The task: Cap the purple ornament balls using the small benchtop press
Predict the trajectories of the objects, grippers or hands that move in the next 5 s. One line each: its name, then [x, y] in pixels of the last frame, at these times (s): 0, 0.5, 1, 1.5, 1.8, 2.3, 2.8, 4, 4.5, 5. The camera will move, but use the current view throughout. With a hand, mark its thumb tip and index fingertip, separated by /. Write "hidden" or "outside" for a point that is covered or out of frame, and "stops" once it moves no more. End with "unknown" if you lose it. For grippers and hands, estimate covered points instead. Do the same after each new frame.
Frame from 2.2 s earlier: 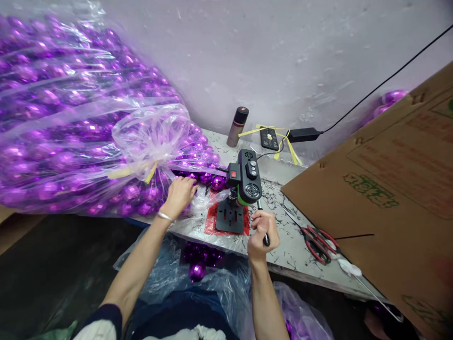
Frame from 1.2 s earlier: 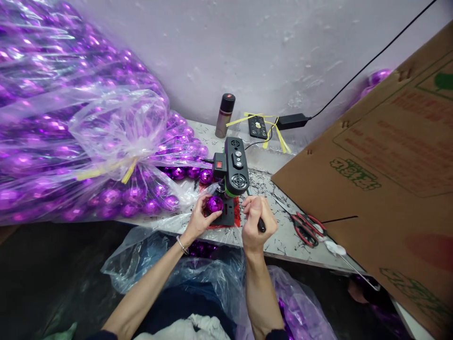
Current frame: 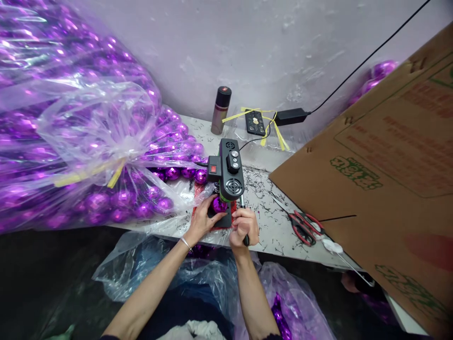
black press lever handle: [246, 238] [245, 237] [239, 237] [250, 237] [248, 236] [255, 232] [260, 230] [250, 238] [244, 237] [245, 236]
purple ornament ball: [219, 205] [219, 205] [219, 209] [206, 254] [189, 283] hidden hidden hidden hidden hidden
purple ornament ball: hidden hidden hidden hidden hidden [184, 187] [216, 209] [219, 204] stops
left hand: [224, 211]/[217, 196] [225, 212]/[218, 195] [226, 208]/[218, 194] [205, 240]/[202, 219] [202, 181]/[205, 174] [187, 188]/[187, 177] [220, 216]/[212, 201] [221, 211]/[214, 198] stops
right hand: [242, 223]/[231, 226] [242, 223]/[231, 226] [238, 223]/[229, 227] [247, 215]/[235, 227] [245, 217]/[234, 229] [250, 209]/[239, 224] [254, 205]/[242, 222] [245, 219]/[233, 226] [240, 223]/[230, 225] [242, 222]/[231, 224]

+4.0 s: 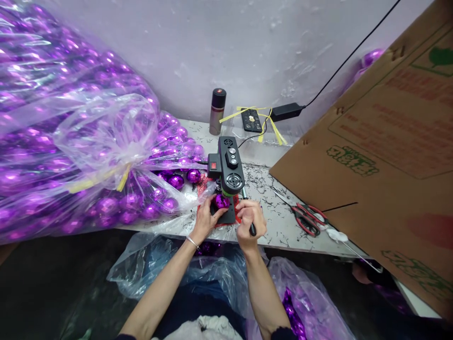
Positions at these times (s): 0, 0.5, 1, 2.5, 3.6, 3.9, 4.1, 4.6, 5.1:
black press lever handle: [253, 229] [248, 229] [248, 228] [253, 225] [261, 221] [260, 222] [260, 224] [249, 229] [249, 229]
purple ornament ball: [194, 177] [194, 177] [194, 177] [198, 189] [218, 202] [220, 202] stops
left hand: [225, 208]/[217, 196] [225, 208]/[217, 196] [226, 206]/[218, 195] [196, 195]/[200, 181] [224, 210]/[216, 193] [226, 209]/[219, 192] [228, 210]/[222, 192] stops
right hand: [246, 211]/[235, 219] [242, 216]/[233, 219] [245, 215]/[234, 218] [248, 207]/[237, 216] [251, 199]/[242, 213] [251, 200]/[240, 211] [250, 201]/[240, 212] [246, 215]/[234, 219] [245, 216]/[235, 220]

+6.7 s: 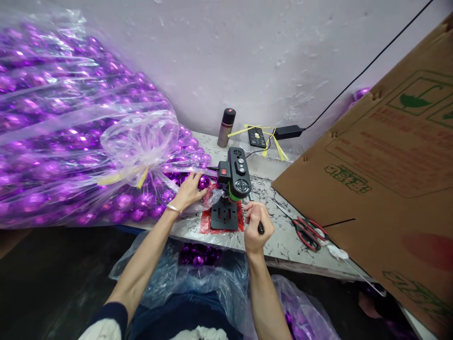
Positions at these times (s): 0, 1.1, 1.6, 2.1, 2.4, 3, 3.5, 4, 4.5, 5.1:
black press lever handle: [260, 228] [264, 224] [265, 223] [262, 227] [253, 234] [252, 235] [253, 233] [258, 230] [260, 228] [265, 224]
purple ornament ball: [203, 182] [221, 208] [220, 204] [227, 206] [227, 206] [227, 208] [226, 207] [210, 253] hidden hidden
purple ornament ball: hidden hidden hidden hidden hidden hidden hidden hidden [202, 184] [226, 207]
left hand: [205, 189]/[205, 173] [223, 215]/[218, 200] [220, 209]/[216, 199] [229, 216]/[224, 200] [229, 216]/[224, 201] [230, 216]/[224, 201] [231, 215]/[226, 200] [205, 205]/[203, 193] [205, 191]/[203, 174] [229, 215]/[225, 199]
right hand: [255, 207]/[244, 219] [256, 203]/[247, 217] [257, 201]/[247, 216] [254, 207]/[243, 216] [249, 219]/[239, 223] [249, 222]/[239, 225] [251, 218]/[241, 225] [254, 212]/[243, 222] [255, 209]/[244, 220] [257, 202]/[248, 217]

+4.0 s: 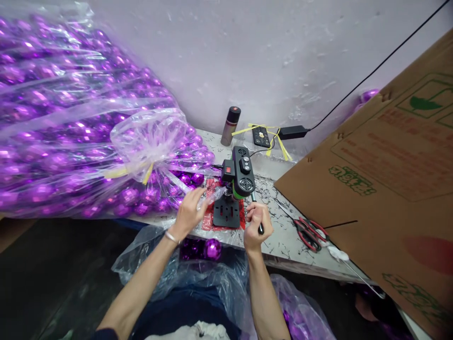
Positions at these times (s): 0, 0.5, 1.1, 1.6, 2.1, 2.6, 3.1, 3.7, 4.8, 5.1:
black press lever handle: [260, 229] [263, 227] [269, 222] [267, 223] [267, 223] [257, 232] [255, 233] [254, 231] [262, 227] [268, 221]
purple ornament ball: hidden [206, 181] [229, 204] [227, 203] [230, 205] [230, 205] [229, 205] [229, 206] [204, 253] hidden
purple ornament ball: hidden hidden hidden hidden hidden hidden hidden hidden [197, 184] [210, 203]
left hand: [207, 203]/[205, 190] [208, 188]/[206, 172] [231, 213]/[227, 198] [228, 212]/[225, 197] [232, 215]/[228, 198] [232, 216]/[228, 199] [232, 217]/[229, 199] [232, 216]/[229, 198] [204, 189]/[200, 176] [205, 199]/[211, 197]
right hand: [258, 211]/[245, 220] [258, 207]/[247, 218] [261, 200]/[252, 215] [260, 202]/[250, 215] [260, 202]/[250, 215] [254, 215]/[242, 221] [253, 220]/[241, 222] [252, 220]/[241, 223] [259, 206]/[247, 218] [262, 200]/[252, 215]

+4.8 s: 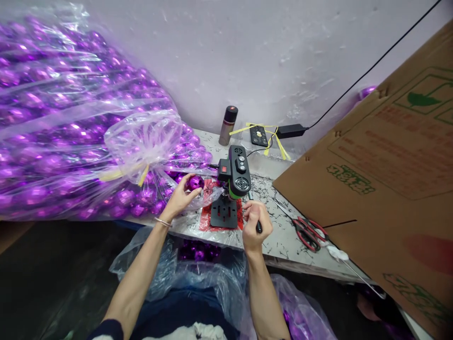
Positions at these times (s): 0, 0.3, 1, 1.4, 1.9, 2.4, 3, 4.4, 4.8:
black press lever handle: [258, 227] [264, 221] [263, 222] [264, 223] [265, 220] [265, 221] [261, 227] stops
purple ornament ball: [195, 184] [207, 203] [222, 206] [223, 210] [216, 204] [224, 205] [226, 207] [228, 206] [209, 236]
left hand: [201, 190]/[197, 176] [202, 200]/[209, 197] [226, 214]/[223, 199] [228, 217]/[225, 201] [217, 204]/[216, 196] [228, 214]/[222, 199] [230, 215]/[225, 199] [231, 214]/[226, 198] [200, 211]/[199, 198]

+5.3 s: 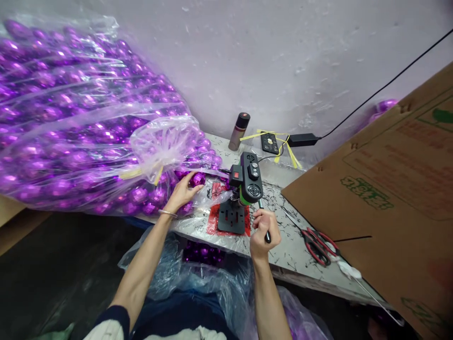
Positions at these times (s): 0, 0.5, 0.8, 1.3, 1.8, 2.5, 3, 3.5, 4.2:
black press lever handle: [268, 236] [274, 233] [272, 234] [271, 236] [262, 240] [260, 239] [266, 237] [269, 234] [276, 231]
purple ornament ball: [197, 180] [224, 207] [232, 209] [235, 210] [235, 212] [235, 211] [236, 210] [204, 276] [204, 276]
left hand: [202, 186]/[198, 174] [224, 207]/[221, 198] [234, 216]/[229, 201] [236, 218]/[233, 202] [236, 220]/[234, 203] [235, 219]/[234, 203] [237, 216]/[234, 202] [206, 199]/[206, 195] [202, 192]/[210, 193]
right hand: [264, 217]/[252, 227] [268, 210]/[256, 222] [266, 214]/[255, 225] [265, 216]/[254, 225] [260, 224]/[247, 228] [259, 226]/[247, 228] [265, 219]/[252, 226] [266, 214]/[253, 224] [270, 209]/[258, 223]

